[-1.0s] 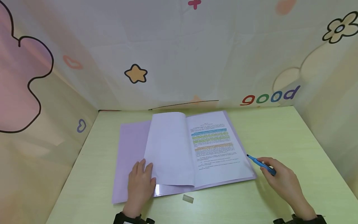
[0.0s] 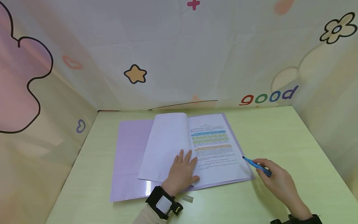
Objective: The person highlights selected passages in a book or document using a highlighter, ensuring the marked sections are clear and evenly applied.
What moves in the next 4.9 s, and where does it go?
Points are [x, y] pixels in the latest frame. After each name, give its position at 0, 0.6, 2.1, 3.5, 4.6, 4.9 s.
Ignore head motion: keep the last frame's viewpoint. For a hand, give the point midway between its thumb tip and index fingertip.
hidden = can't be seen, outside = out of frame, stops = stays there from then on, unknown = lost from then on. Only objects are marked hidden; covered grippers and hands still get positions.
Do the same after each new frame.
purple folder with printed pages: [182, 155] [182, 154] [178, 150] stops
blue highlighter: [257, 166] [254, 166] [251, 166] [249, 167] [246, 166] [242, 163]
left hand: [199, 165] [198, 168] [193, 150] [191, 148] [190, 152] [192, 156]
right hand: [253, 163] [250, 163] [248, 162] [246, 164] [243, 163] [239, 159]

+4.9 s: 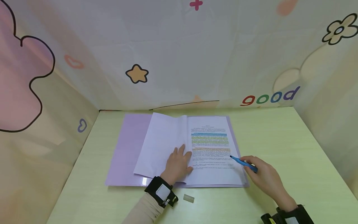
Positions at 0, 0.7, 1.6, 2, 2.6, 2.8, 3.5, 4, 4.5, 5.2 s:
blue highlighter: [244, 164] [223, 157] [213, 154] [207, 154] [203, 153] stops
left hand: [193, 157] [194, 163] stops
right hand: [241, 160] [222, 155] [212, 152] [206, 151] [202, 151] stops

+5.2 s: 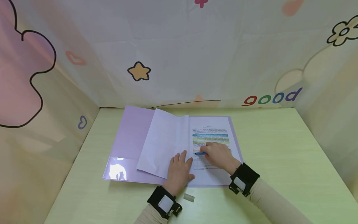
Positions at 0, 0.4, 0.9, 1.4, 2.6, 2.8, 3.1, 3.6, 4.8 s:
blue highlighter: [203, 154] [204, 153] [208, 153] [210, 154] [216, 154] [218, 154] [220, 155] [222, 155] [230, 155]
right hand: [204, 151] [205, 151] [208, 151] [211, 151] [216, 151] [217, 151] [219, 152] [222, 152] [229, 153]

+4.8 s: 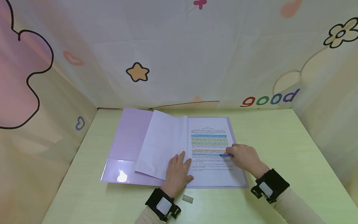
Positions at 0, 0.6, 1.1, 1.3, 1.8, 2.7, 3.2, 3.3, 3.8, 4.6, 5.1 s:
blue highlighter: [228, 156] [233, 155] [236, 156] [238, 156] [239, 156] [233, 154] [218, 154] [215, 154] [207, 155] [201, 155] [200, 156]
right hand: [228, 153] [232, 153] [235, 154] [236, 153] [238, 153] [232, 152] [217, 151] [214, 151] [207, 153] [202, 152] [201, 153]

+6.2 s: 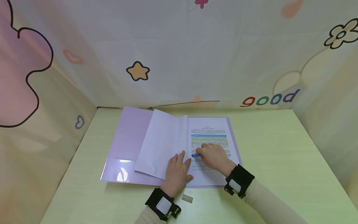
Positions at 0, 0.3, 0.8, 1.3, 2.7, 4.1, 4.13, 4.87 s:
blue highlighter: [199, 155] [199, 155] [201, 155] [202, 155] [209, 156] [218, 156] [218, 156] [221, 156]
right hand: [200, 152] [200, 152] [201, 152] [203, 152] [209, 153] [218, 153] [218, 153] [222, 153]

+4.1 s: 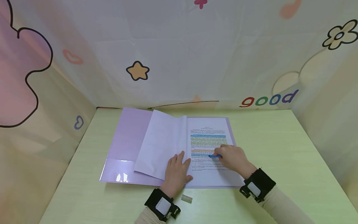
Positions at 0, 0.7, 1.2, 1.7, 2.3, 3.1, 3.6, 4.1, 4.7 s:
blue highlighter: [217, 156] [221, 156] [223, 156] [226, 157] [230, 156] [235, 157] [239, 157] stops
right hand: [217, 153] [221, 154] [222, 154] [226, 154] [229, 154] [234, 154] stops

